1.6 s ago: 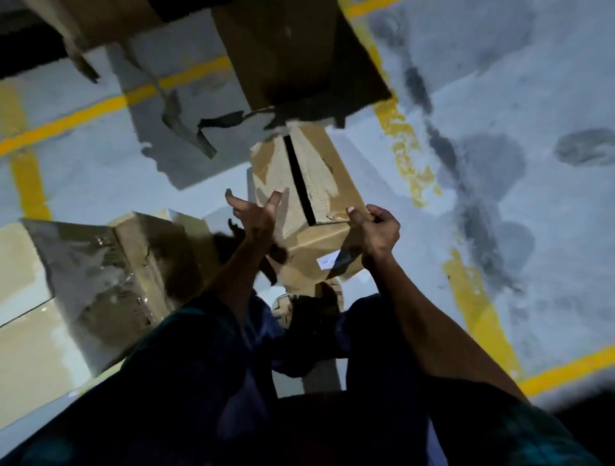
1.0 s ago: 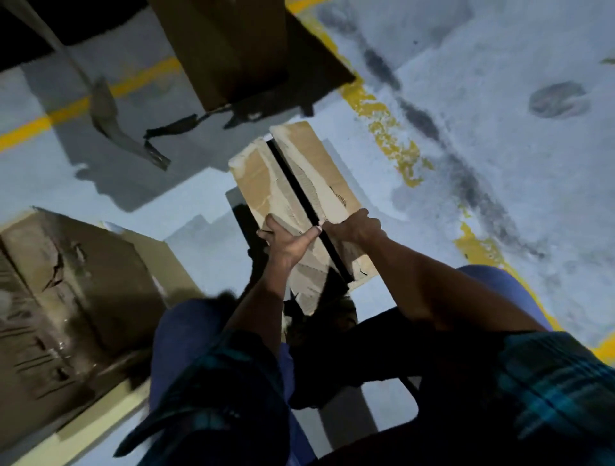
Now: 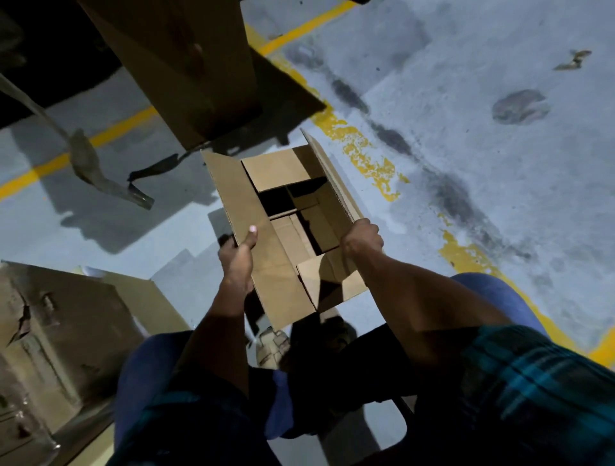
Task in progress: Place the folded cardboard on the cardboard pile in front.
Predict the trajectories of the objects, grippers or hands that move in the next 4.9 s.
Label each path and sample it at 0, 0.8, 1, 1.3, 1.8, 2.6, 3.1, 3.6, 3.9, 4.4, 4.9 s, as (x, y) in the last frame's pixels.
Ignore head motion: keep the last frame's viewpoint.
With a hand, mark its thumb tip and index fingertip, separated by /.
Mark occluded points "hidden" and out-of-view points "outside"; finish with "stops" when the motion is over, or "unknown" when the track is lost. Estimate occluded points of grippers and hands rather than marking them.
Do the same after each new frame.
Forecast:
brown cardboard box with torn flaps and white label: (291, 231) (288, 229) (289, 223) (291, 226) (293, 230) (285, 204) (285, 224) (276, 235) (275, 243) (289, 246) (285, 191)
left hand: (258, 226)/(244, 235) (270, 258)/(246, 252) (263, 267)/(250, 262) (263, 267)/(243, 256) (259, 267)/(242, 256) (272, 224)/(243, 187) (234, 150)/(214, 67) (199, 138)/(94, 45) (160, 127)/(121, 112) (188, 148)/(185, 140) (274, 155)/(272, 87)
right hand: (351, 243)/(363, 230) (357, 220)/(364, 210) (352, 187)/(379, 186) (363, 180)/(398, 178) (325, 213)/(363, 201) (355, 165)/(356, 161) (371, 170)/(379, 170) (364, 174)/(371, 163) (355, 176)/(355, 161) (332, 171)/(362, 130) (365, 151)/(382, 151)

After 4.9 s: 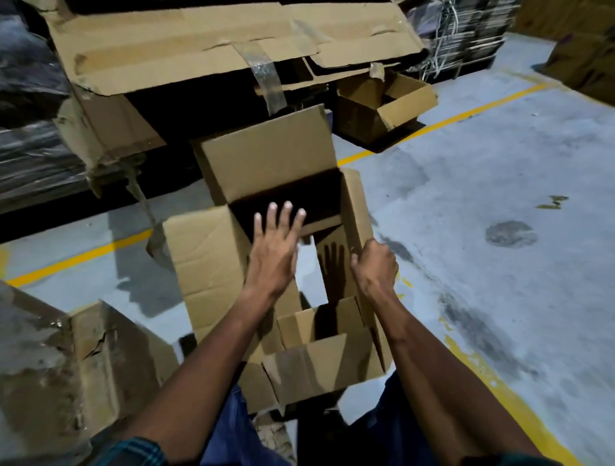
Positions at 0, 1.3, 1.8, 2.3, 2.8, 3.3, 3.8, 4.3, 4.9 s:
brown cardboard box with torn flaps and white label: (298, 274) (348, 235) (334, 222) (322, 226) (315, 291) (374, 292) (393, 293) (366, 293) (346, 275)
left hand: (293, 249)/(297, 210) (282, 294)/(257, 262) (255, 296)/(204, 285) (242, 289)/(236, 295) (249, 303)/(244, 304) (272, 312)/(267, 313) (290, 330)/(288, 328) (279, 321)/(275, 318) (263, 311)/(260, 310)

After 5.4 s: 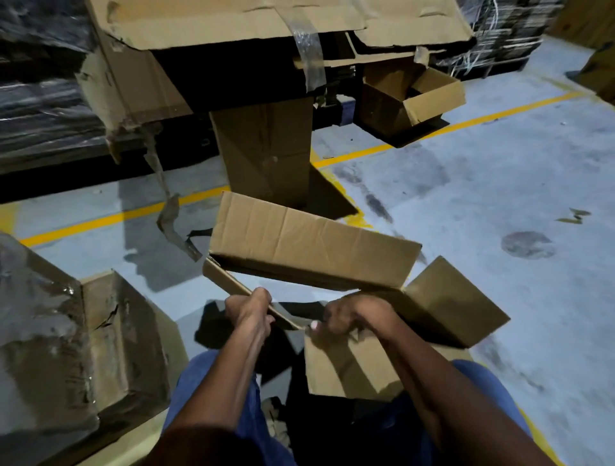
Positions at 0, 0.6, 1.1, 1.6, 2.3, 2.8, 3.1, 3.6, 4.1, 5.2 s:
brown cardboard box with torn flaps and white label: (346, 293) (348, 286) (351, 284) (360, 268) (335, 278) (321, 299) (323, 294) (322, 294) (318, 304) (314, 326)
left hand: (267, 299)/(263, 297) (272, 296)/(268, 297) (262, 267)/(266, 290) (291, 268)/(281, 282) (281, 252)/(288, 274) (276, 259)/(281, 277) (274, 264)/(280, 277) (294, 261)/(276, 268) (260, 284)/(264, 273) (272, 324)/(272, 307)
right hand: (311, 326)/(330, 333) (336, 245)/(357, 195) (389, 227)/(384, 217) (408, 230)/(404, 221) (333, 249)/(334, 241) (304, 280)/(298, 271) (291, 283)/(295, 269) (301, 265)/(308, 264) (299, 295)/(300, 276) (319, 311)/(326, 297)

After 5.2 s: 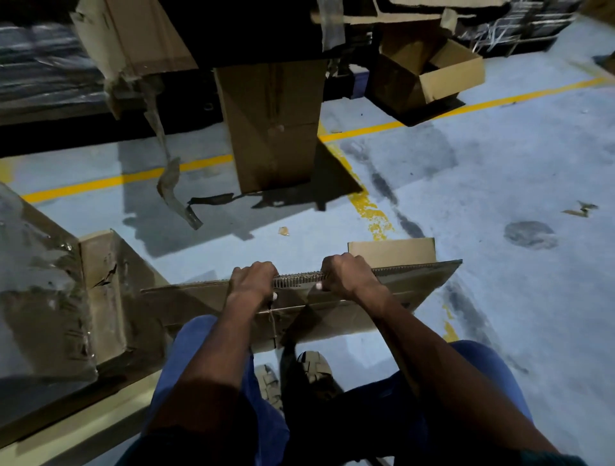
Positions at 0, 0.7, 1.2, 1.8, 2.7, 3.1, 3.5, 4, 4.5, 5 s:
brown cardboard box with torn flaps and white label: (312, 298) (313, 309) (312, 293) (322, 263) (364, 88) outside outside outside outside (266, 29)
left hand: (271, 293)/(271, 277) (272, 294)/(273, 280) (275, 287)/(274, 271) (270, 222)/(287, 212) unknown
right hand: (318, 284)/(325, 271) (337, 259)/(346, 265) (349, 285)/(349, 268) (375, 221)/(369, 218) unknown

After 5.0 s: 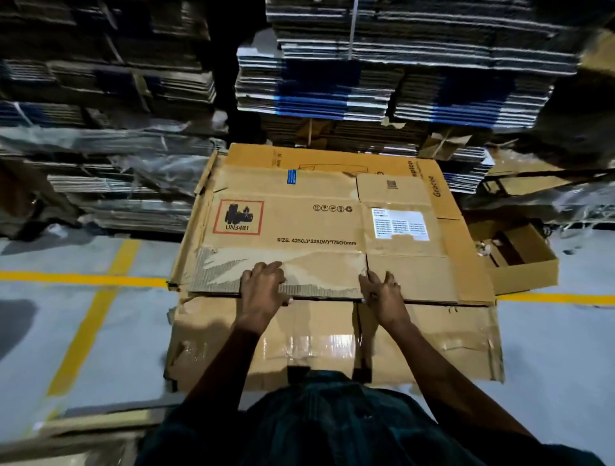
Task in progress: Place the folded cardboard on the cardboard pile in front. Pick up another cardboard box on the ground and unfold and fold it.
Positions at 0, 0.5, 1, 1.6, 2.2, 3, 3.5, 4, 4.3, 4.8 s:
brown cardboard box with torn flaps and white label: (322, 235) (326, 231) (332, 201) (332, 201) (332, 201) (332, 201) (332, 201) (332, 201) hidden hidden
small tan cardboard box with white edges: (77, 457) (77, 457) (77, 457) (77, 457) (77, 457) outside outside outside (254, 459) outside
left hand: (291, 302)/(282, 283) (284, 295)/(281, 283) (241, 351)/(240, 339) outside outside outside outside outside outside/(177, 462) outside
right hand: (368, 302)/(364, 275) (349, 301)/(351, 283) (301, 364)/(304, 343) outside outside outside outside outside outside outside

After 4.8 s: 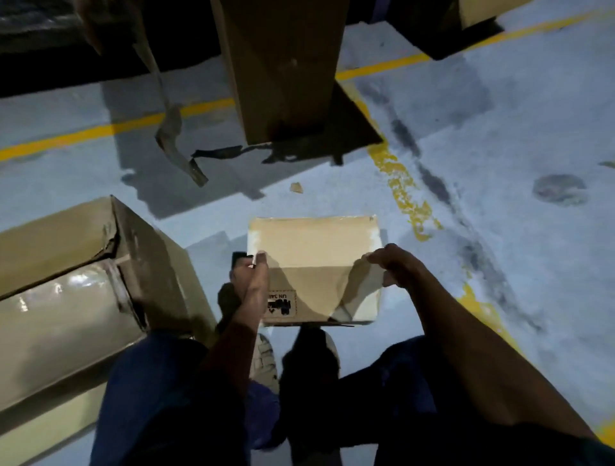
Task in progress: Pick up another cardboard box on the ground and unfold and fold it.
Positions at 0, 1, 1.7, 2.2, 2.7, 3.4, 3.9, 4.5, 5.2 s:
small tan cardboard box with white edges: (314, 269) (324, 269) (316, 254) (308, 255) (287, 263) (278, 261) (296, 291) (333, 260) (311, 248)
left hand: (260, 251)/(257, 263) (262, 278)/(274, 291) (327, 311)/(299, 291) (358, 286)/(319, 253) (345, 276)/(326, 267) (330, 275)/(319, 285) (359, 291)/(347, 301) (334, 273)/(327, 247) (279, 230)/(191, 216)
right hand: (369, 263)/(370, 262) (401, 220)/(379, 241) (363, 246)/(362, 231) (360, 235)/(356, 244) (337, 226)/(332, 245) (314, 234)/(347, 227) (340, 253)/(342, 253) (394, 238)/(395, 239) (410, 236)/(403, 231)

